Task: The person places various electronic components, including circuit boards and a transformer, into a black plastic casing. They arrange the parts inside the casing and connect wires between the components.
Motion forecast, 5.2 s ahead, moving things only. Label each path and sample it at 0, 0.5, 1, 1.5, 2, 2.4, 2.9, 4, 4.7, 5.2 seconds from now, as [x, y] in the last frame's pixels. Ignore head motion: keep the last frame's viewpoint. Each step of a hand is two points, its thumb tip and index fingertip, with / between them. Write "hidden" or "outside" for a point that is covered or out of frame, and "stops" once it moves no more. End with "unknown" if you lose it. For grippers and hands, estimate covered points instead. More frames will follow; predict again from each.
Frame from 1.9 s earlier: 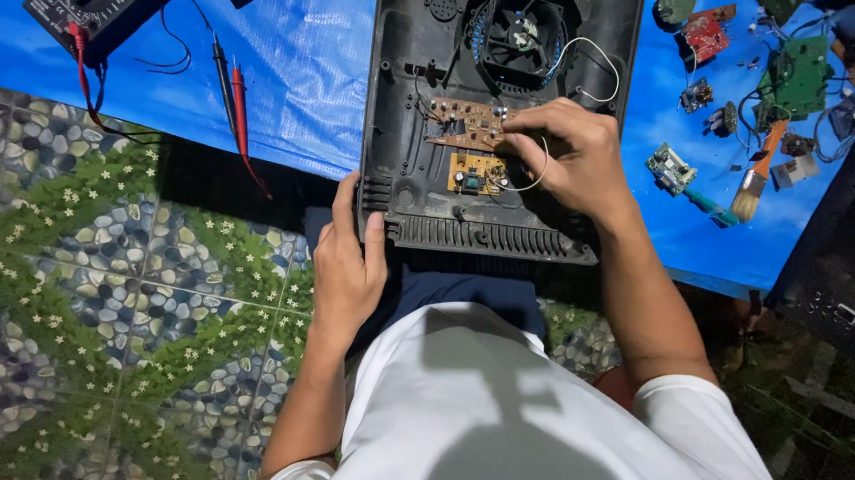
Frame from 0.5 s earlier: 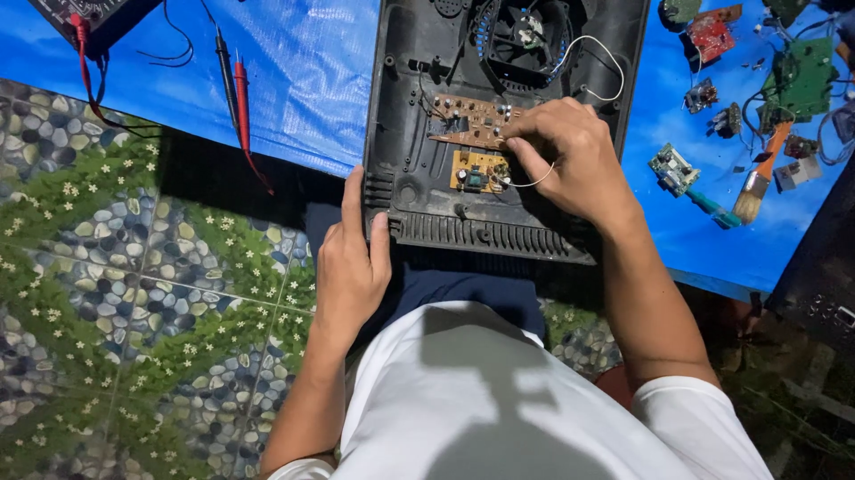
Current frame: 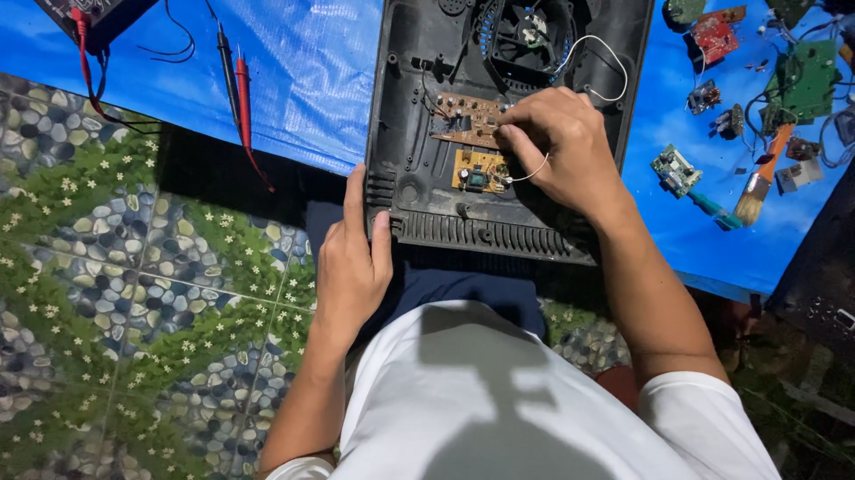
white wire of the yellow circuit board: [546, 159] [558, 170] [567, 173] [566, 178] [561, 180] [557, 182] [558, 195] [560, 177] [548, 176] [544, 177]
right hand: [506, 129]/[503, 122] [526, 137]/[523, 133] [534, 142]/[534, 140] [535, 150]/[534, 148] [527, 152]/[527, 149] [529, 149]/[530, 147] [536, 161]/[535, 159] [568, 141]/[577, 99] [536, 119]/[537, 109] [531, 121]/[534, 108]

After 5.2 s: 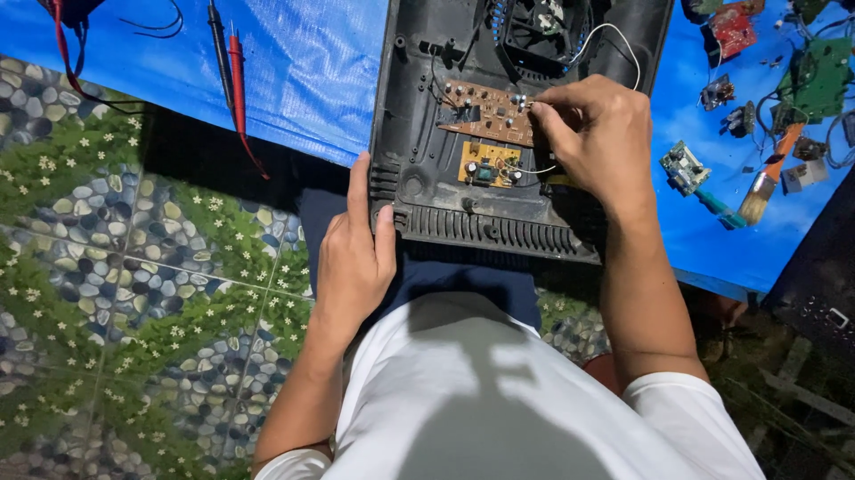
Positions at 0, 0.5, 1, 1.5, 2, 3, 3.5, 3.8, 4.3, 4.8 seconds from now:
right hand: [541, 108]/[545, 95] [557, 107]/[562, 94] [558, 108]/[558, 94] [559, 107]/[559, 94] [584, 115]/[588, 105] [567, 121]/[566, 107] [560, 104]/[559, 93] [546, 104]/[546, 92] [547, 106]/[548, 98] [547, 113]/[545, 101]

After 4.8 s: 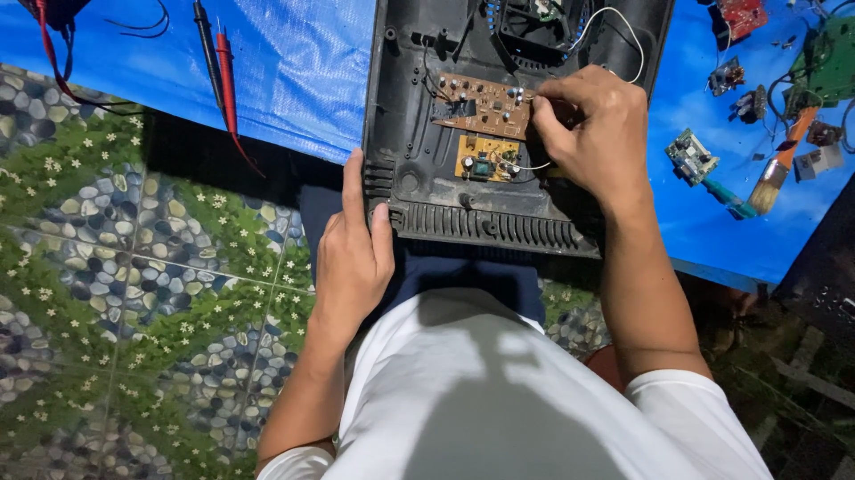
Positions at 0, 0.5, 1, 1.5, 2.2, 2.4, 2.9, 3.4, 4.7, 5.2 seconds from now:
white wire of the yellow circuit board: [546, 164] [548, 164] [549, 164] [548, 162] [521, 151] [523, 153] [529, 157] [528, 159] [563, 183] [570, 191]
right hand: [544, 101]/[543, 88] [545, 102]/[546, 86] [539, 101]/[543, 88] [540, 96]/[540, 85] [486, 90]/[483, 74] [491, 87]/[486, 75] [510, 94]/[507, 83] [512, 97]/[506, 86] [576, 133]/[571, 115] [592, 147]/[589, 129]

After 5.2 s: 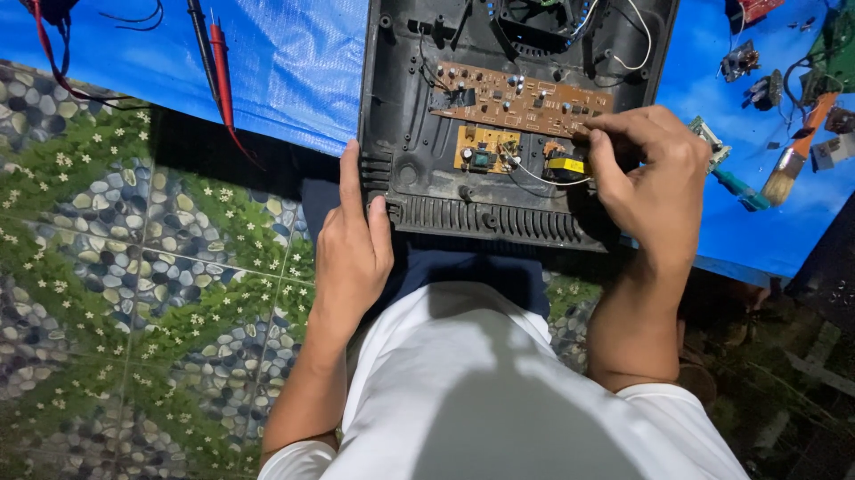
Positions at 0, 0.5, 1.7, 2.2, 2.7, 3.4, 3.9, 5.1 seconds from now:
white wire of the yellow circuit board: [577, 183] [585, 184] [570, 175] [565, 170] [578, 134] [578, 113] [554, 103] [527, 87]
left hand: [377, 205]/[345, 150] [377, 207]/[345, 152] [377, 207]/[347, 152] [378, 209]/[347, 152] [379, 210]/[347, 151] [379, 210]/[348, 154] [379, 207]/[347, 150] [395, 200]/[378, 150]
right hand: [601, 136]/[597, 117] [616, 141]/[620, 120] [570, 151]/[572, 127] [555, 150]/[553, 125] [572, 103]/[563, 73] [575, 62]/[568, 46] [541, 72]/[538, 54] [496, 45]/[496, 30]

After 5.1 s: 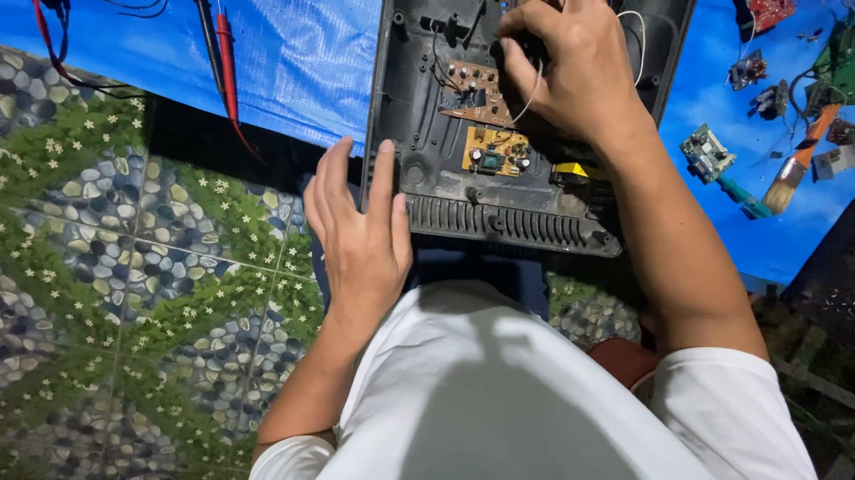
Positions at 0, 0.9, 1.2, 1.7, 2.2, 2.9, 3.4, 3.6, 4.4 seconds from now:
white wire of the yellow circuit board: [537, 87] [526, 93] [534, 91] [552, 56] stops
left hand: [402, 197]/[388, 146] [470, 188]/[444, 124] [468, 186]/[442, 122] [463, 188]/[447, 125] [460, 188]/[445, 125] [423, 211]/[417, 144] [289, 207]/[260, 187] [335, 205]/[306, 185] [349, 199]/[303, 177]
right hand: [508, 43]/[509, 28] [487, 65]/[488, 53] [501, 70]/[484, 27] [562, 132]/[562, 104] [550, 133]/[551, 106] [600, 146]/[613, 92] [706, 186]/[764, 151] [708, 176]/[749, 147] [743, 165]/[742, 151]

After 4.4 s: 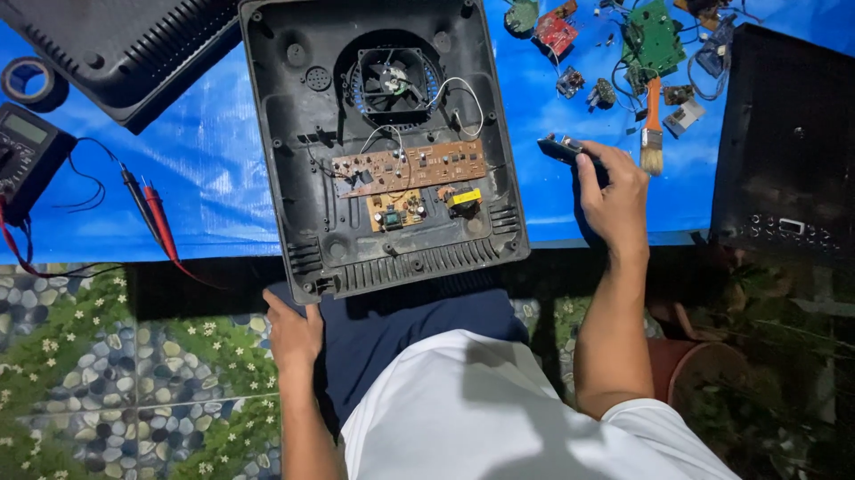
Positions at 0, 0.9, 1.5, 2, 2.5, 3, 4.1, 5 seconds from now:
red circuit board: [556, 35] [556, 35] [556, 35] [556, 35] [556, 35] [583, 33] [573, 68] [556, 93]
right hand: [583, 155]/[577, 145] [551, 167]/[558, 141] [455, 216]/[453, 187] [463, 222]/[462, 180] [548, 74]/[568, 19] [578, 33]/[582, 7] [590, 70]/[591, 53] [572, 93]/[583, 99]

